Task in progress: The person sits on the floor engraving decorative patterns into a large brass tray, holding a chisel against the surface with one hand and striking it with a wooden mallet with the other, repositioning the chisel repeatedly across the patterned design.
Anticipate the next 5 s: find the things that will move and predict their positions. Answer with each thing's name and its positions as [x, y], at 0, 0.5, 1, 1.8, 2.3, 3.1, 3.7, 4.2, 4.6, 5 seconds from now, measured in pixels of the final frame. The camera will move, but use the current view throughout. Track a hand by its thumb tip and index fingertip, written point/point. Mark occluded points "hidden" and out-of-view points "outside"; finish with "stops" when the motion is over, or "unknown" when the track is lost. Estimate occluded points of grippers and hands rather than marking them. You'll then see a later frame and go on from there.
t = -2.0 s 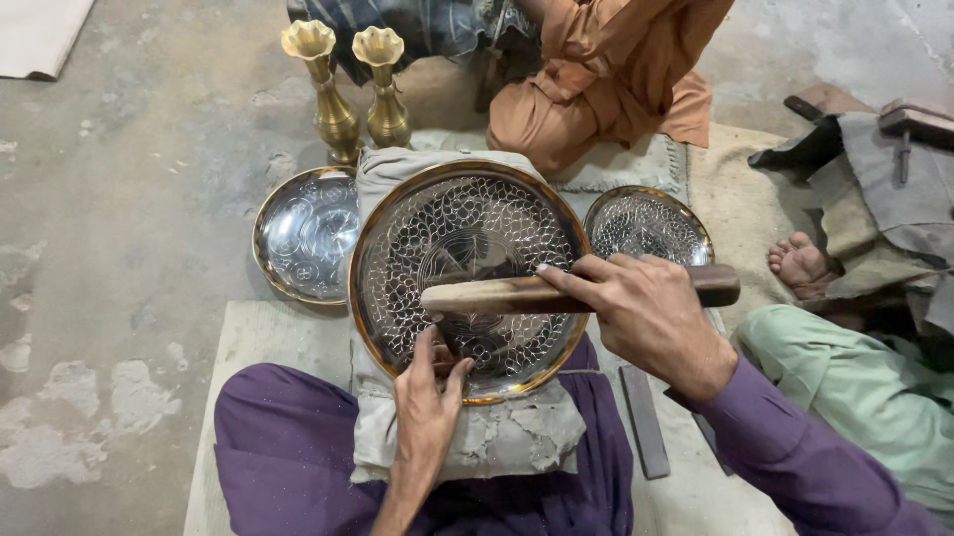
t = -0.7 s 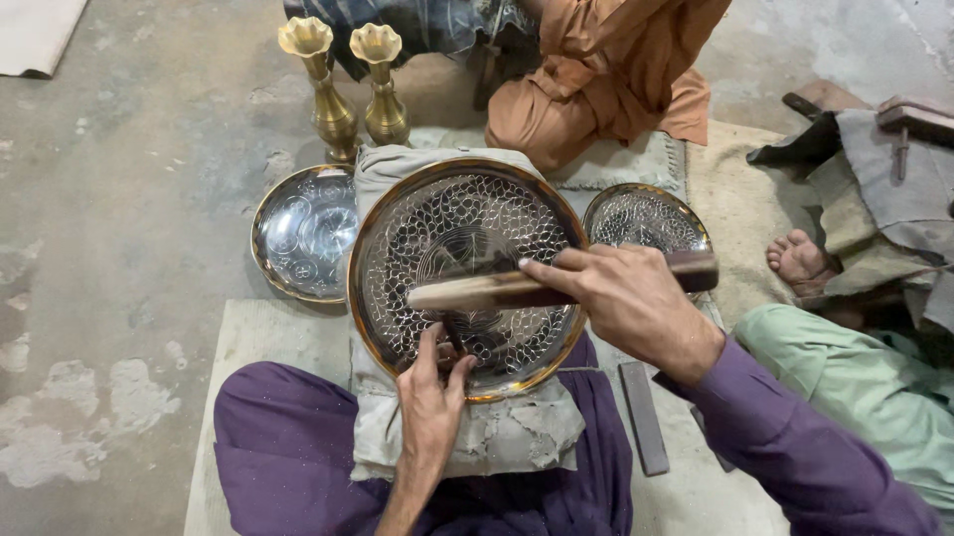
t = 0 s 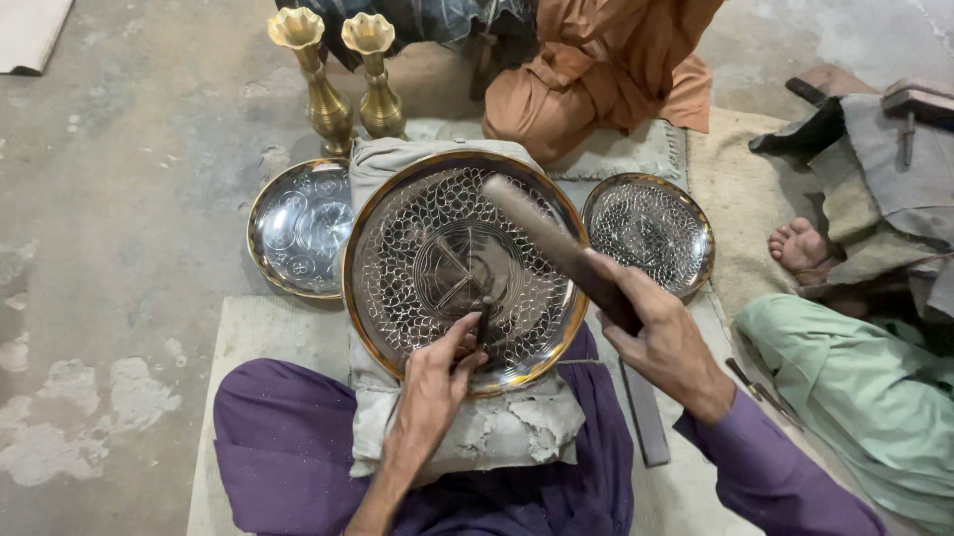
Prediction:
wooden mallet stick: [574, 261] [643, 341] [620, 372] [576, 280] [553, 270] [564, 269] [570, 274] [540, 258] [574, 276] [568, 261]
small metal chisel: [483, 323] [505, 336] [470, 318] [455, 333] [449, 335] [452, 333] [453, 340] [454, 337] [462, 331] [495, 324]
left hand: [476, 356]/[475, 313] [489, 364]/[512, 325] [469, 344]/[471, 300] [464, 352]/[446, 314] [473, 353]/[444, 320] [472, 349]/[441, 321] [477, 351]/[450, 327] [476, 349]/[451, 325] [476, 348]/[461, 329] [488, 351]/[491, 307]
right hand: [607, 322]/[583, 253] [626, 379]/[635, 321] [635, 407]/[632, 350] [579, 281]/[531, 240] [568, 280]/[512, 233] [575, 275]/[523, 239] [572, 279]/[513, 245] [581, 283]/[525, 229] [576, 274]/[527, 246] [614, 319]/[573, 255]

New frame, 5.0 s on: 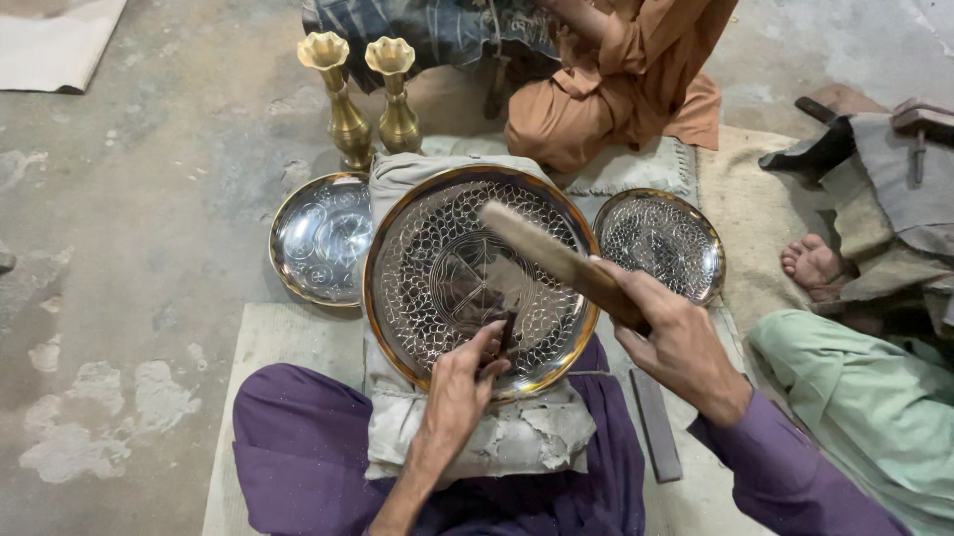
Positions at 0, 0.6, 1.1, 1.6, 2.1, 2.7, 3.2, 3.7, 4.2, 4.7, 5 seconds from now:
wooden mallet stick: [578, 274] [621, 391] [628, 358] [558, 278] [533, 264] [525, 268] [563, 279] [614, 312] [632, 375] [619, 396] [611, 407]
small metal chisel: [505, 335] [536, 367] [473, 338] [469, 339] [466, 341] [464, 346] [472, 336] [510, 331] [530, 353] [536, 364] [536, 372]
left hand: [498, 362]/[502, 318] [508, 387]/[547, 353] [489, 359]/[468, 316] [487, 357]/[468, 326] [490, 361]/[461, 333] [489, 358]/[460, 340] [492, 353]/[470, 324] [503, 358]/[509, 318] [516, 376]/[542, 338] [517, 381]/[549, 353] [509, 385]/[545, 362]
right hand: [624, 332]/[584, 268] [635, 413]/[650, 373] [646, 394]/[643, 335] [597, 298]/[547, 251] [581, 282]/[532, 246] [581, 288]/[522, 236] [584, 281]/[533, 245] [644, 331]/[606, 275] [645, 401]/[659, 348] [632, 453]/[649, 393] [642, 452]/[652, 411]

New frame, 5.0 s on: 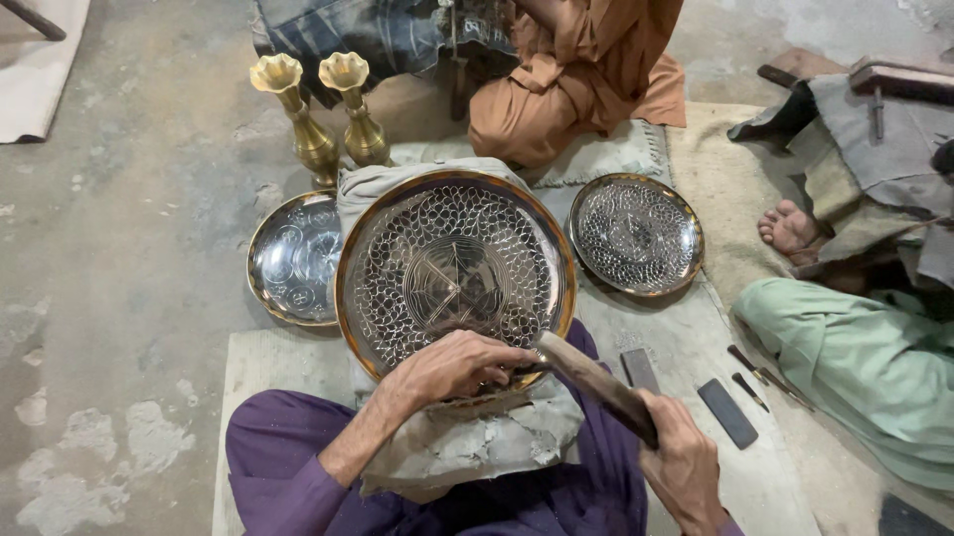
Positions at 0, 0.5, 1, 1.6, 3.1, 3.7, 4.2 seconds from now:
wooden mallet stick: [608, 393] [611, 404] [612, 390] [620, 390] [649, 413] [626, 383] [623, 354]
small metal chisel: [529, 368] [530, 363] [529, 352] [531, 364] [537, 370] [530, 357] [475, 329]
left hand: [503, 383]/[537, 357] [508, 375]/[538, 351] [512, 376]/[536, 336] [515, 383]/[546, 352] [517, 372]/[546, 356] [505, 375]/[533, 342] [488, 356]/[473, 317]
right hand: [643, 434]/[649, 393] [633, 453]/[641, 408] [630, 441]/[635, 383] [651, 429]/[655, 378] [634, 438]/[646, 390] [639, 421]/[653, 376] [637, 396]/[641, 341]

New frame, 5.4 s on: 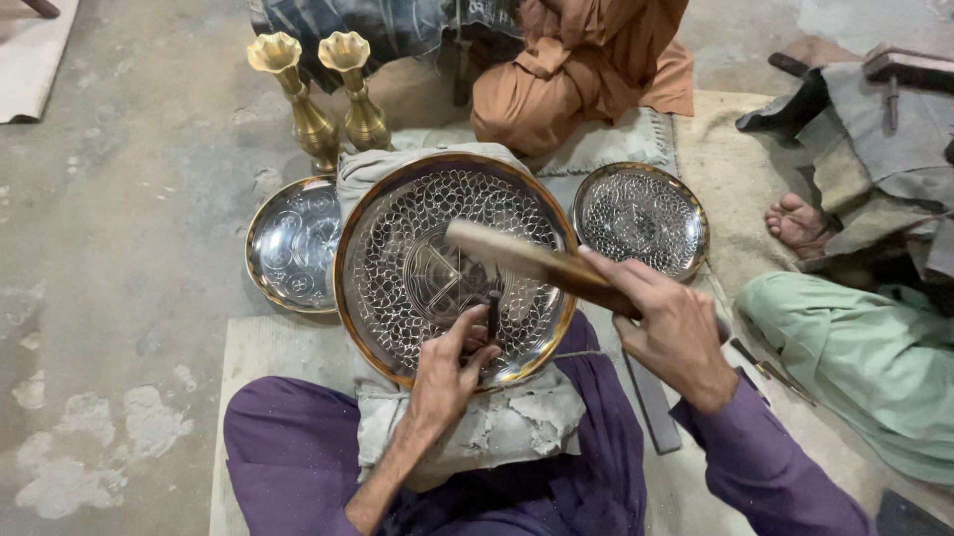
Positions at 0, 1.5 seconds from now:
wooden mallet stick: [578, 278] [606, 403]
small metal chisel: [492, 316] [531, 362]
left hand: [496, 348]/[488, 304] [517, 364]/[556, 350]
right hand: [617, 304]/[584, 246] [634, 435]/[647, 413]

